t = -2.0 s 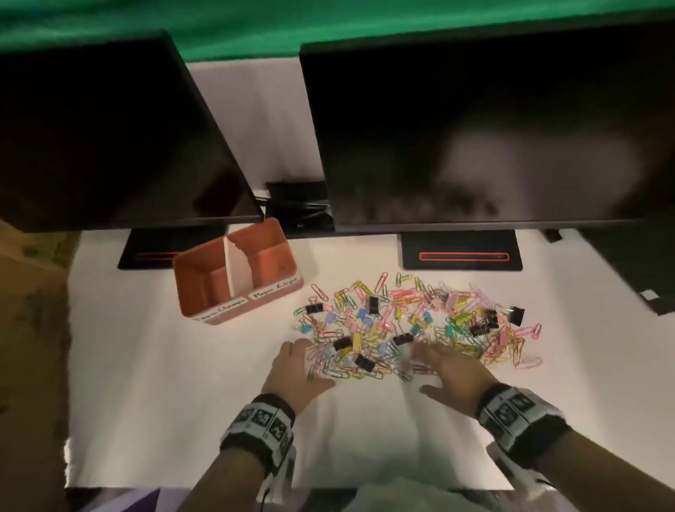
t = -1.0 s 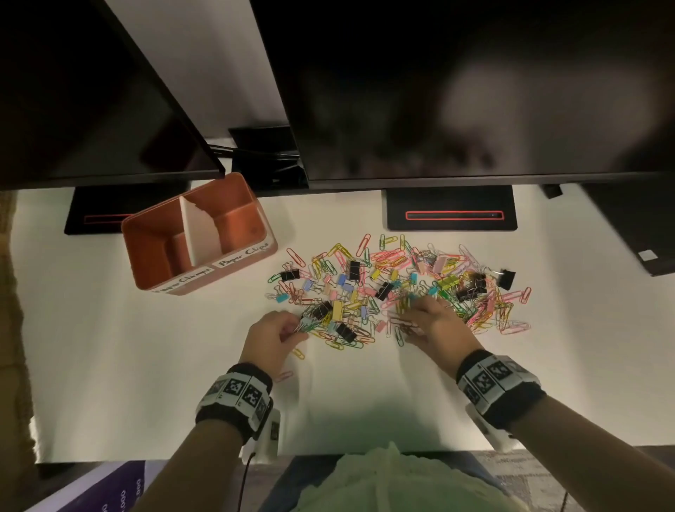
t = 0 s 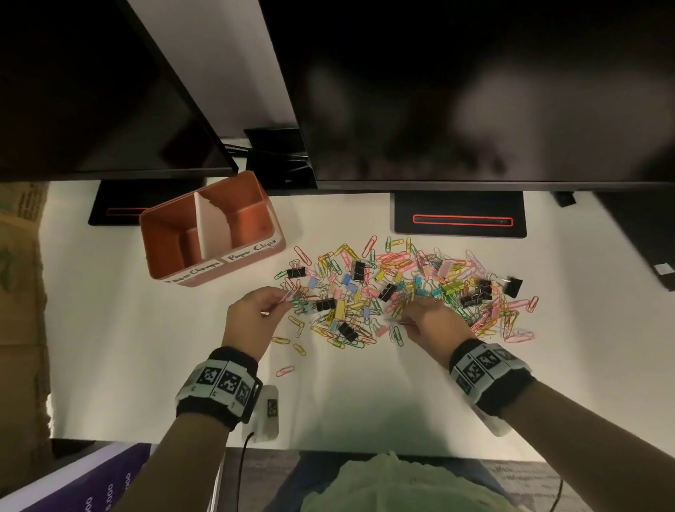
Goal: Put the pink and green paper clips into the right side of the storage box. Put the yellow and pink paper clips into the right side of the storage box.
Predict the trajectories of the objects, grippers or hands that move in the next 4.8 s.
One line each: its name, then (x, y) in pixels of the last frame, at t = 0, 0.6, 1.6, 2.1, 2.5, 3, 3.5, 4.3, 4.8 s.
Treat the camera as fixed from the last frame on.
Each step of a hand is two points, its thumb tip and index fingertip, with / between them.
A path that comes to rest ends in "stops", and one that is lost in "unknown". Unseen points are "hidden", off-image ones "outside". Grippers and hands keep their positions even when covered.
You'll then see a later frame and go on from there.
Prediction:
pink paper clip: (286, 297) (231, 212) (230, 223) stops
pink paper clip: (399, 321) (303, 229) (255, 211) (255, 211) (255, 211) (255, 211) (255, 211) hidden hidden
left hand: (290, 304)/(292, 297) (218, 216)/(216, 208) (270, 291)/(286, 255) (275, 289)/(282, 272) (276, 301)/(280, 296) (298, 325)/(301, 327) (284, 319)/(289, 319) (274, 287)/(279, 267) (280, 278)/(278, 270)
right hand: (407, 324)/(406, 322) (292, 230)/(289, 229) (303, 277)/(291, 251) (324, 274)/(307, 268) (329, 276)/(317, 274) (340, 271)/(328, 265) (345, 273)/(332, 270) (302, 250)/(297, 237) (320, 272)/(312, 269)

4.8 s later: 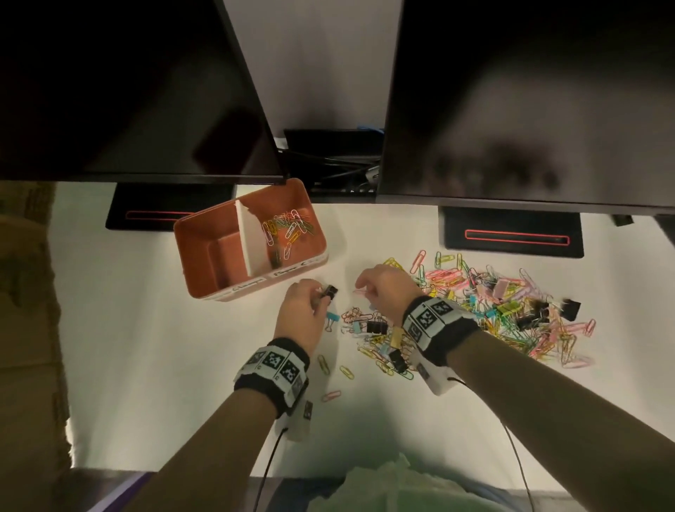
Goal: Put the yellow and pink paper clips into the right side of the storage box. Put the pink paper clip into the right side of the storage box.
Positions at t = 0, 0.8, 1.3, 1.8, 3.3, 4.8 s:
left hand: (327, 296)/(324, 287) (334, 300)/(339, 280) (343, 317)/(347, 302) (353, 310)/(355, 304) (330, 360)/(330, 358) (333, 363)/(337, 352)
right hand: (368, 289)/(358, 286) (385, 307)/(383, 308) (357, 322)/(359, 315) (373, 318)/(372, 319) (374, 346)/(370, 346) (368, 346)/(365, 342)

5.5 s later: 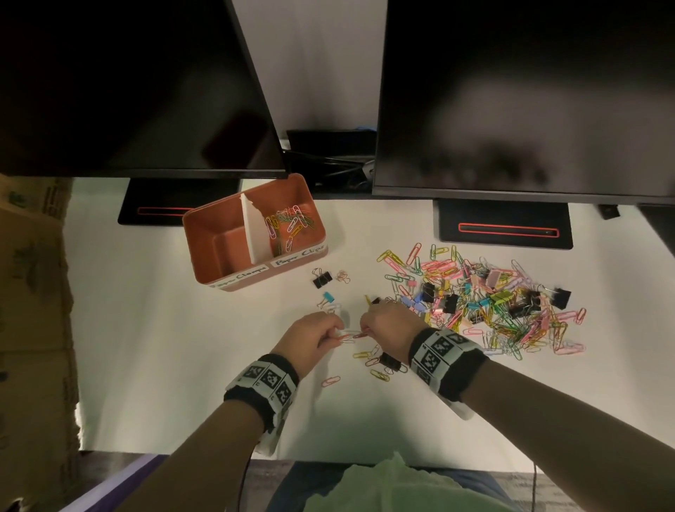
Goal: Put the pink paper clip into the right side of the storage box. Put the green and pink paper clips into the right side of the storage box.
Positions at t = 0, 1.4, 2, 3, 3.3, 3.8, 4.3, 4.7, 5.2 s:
left hand: (339, 341)/(342, 334) (321, 304)/(330, 298) (330, 300)/(333, 303) (334, 370)/(333, 373) (337, 371)/(335, 374) (380, 364)/(377, 344) (369, 349)/(365, 347) (362, 342)/(361, 342) (360, 342)/(364, 326)
right hand: (375, 330)/(365, 328) (353, 308)/(351, 296) (368, 304)/(371, 304) (362, 327)/(358, 327) (374, 321)/(370, 324) (423, 363)/(409, 356) (410, 347)/(406, 345) (412, 350)/(405, 348) (395, 340)/(381, 326)

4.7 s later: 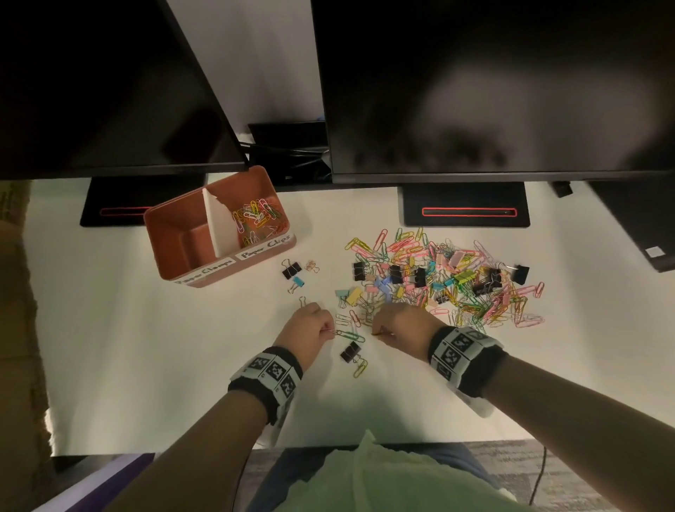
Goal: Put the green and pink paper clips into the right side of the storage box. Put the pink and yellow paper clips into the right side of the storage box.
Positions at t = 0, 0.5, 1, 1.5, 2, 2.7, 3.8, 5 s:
black binder clip: (350, 352) (350, 352) (350, 352) (350, 352) (350, 352) (350, 352) (353, 344) (361, 335)
left hand: (332, 329)/(332, 328) (330, 328)/(334, 313) (337, 319)/(337, 318) (325, 305)/(326, 306) (247, 214)/(245, 198) (348, 315)/(342, 310) (346, 359)/(357, 346) (355, 361)/(354, 360)
right hand: (380, 333)/(375, 331) (364, 324)/(351, 312) (383, 324)/(376, 326) (368, 303)/(367, 312) (257, 212)/(248, 192) (364, 323)/(360, 323) (360, 331)/(359, 329) (389, 318)/(388, 322)

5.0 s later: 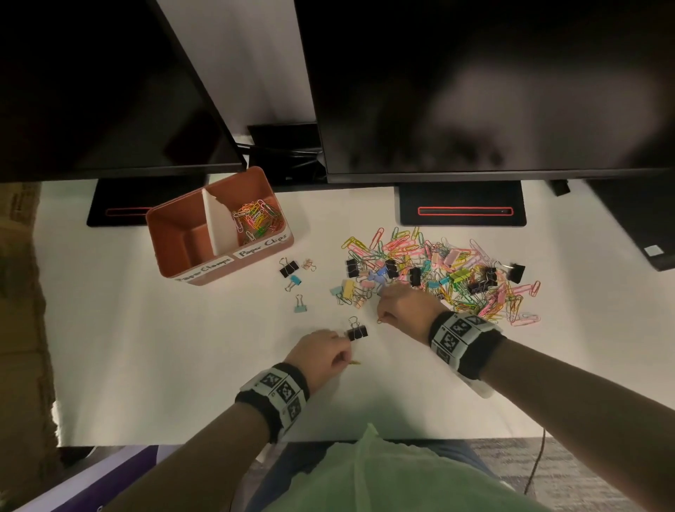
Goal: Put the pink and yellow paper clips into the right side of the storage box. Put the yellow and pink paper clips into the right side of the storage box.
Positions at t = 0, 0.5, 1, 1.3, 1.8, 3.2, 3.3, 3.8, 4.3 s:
yellow and pink paper clips: hidden hidden hidden hidden (364, 252) (240, 194) (237, 202) hidden hidden
left hand: (350, 358)/(349, 357) (325, 300)/(328, 300) (347, 244)/(347, 245) (356, 244)/(356, 248) (351, 253)/(356, 248) (230, 212)/(231, 205) (230, 210)/(229, 199) (333, 233)/(339, 216) (330, 256)/(340, 256)
right hand: (384, 316)/(384, 319) (386, 321)/(382, 325) (381, 296)/(374, 301) (379, 239)/(373, 239) (378, 250)/(372, 251) (234, 203)/(229, 186) (240, 203)/(237, 181) (375, 226)/(373, 207) (373, 250)/(366, 234)

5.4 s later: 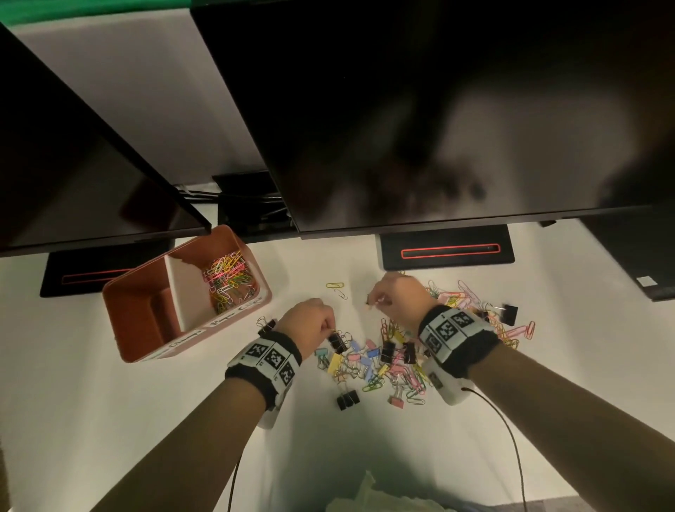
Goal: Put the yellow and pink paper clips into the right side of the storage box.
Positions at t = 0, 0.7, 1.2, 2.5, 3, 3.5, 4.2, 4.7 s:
green and pink paper clips: hidden hidden hidden (411, 297) (411, 293) (410, 295) (407, 301) (315, 278)
yellow and pink paper clips: hidden hidden hidden hidden hidden hidden (375, 309) (283, 301)
left hand: (329, 325)/(333, 324) (333, 322)/(333, 321) (335, 299)/(336, 299) (380, 333)/(393, 323) (384, 334)/(392, 329) (381, 335)/(383, 330) (365, 339)/(376, 328) (282, 306)/(283, 302)
right hand: (377, 298)/(368, 300) (383, 302)/(376, 295) (396, 309)/(381, 290) (413, 301)/(413, 296) (415, 299)/(414, 291) (414, 302)/(411, 295) (408, 306)/(406, 301) (317, 284)/(314, 275)

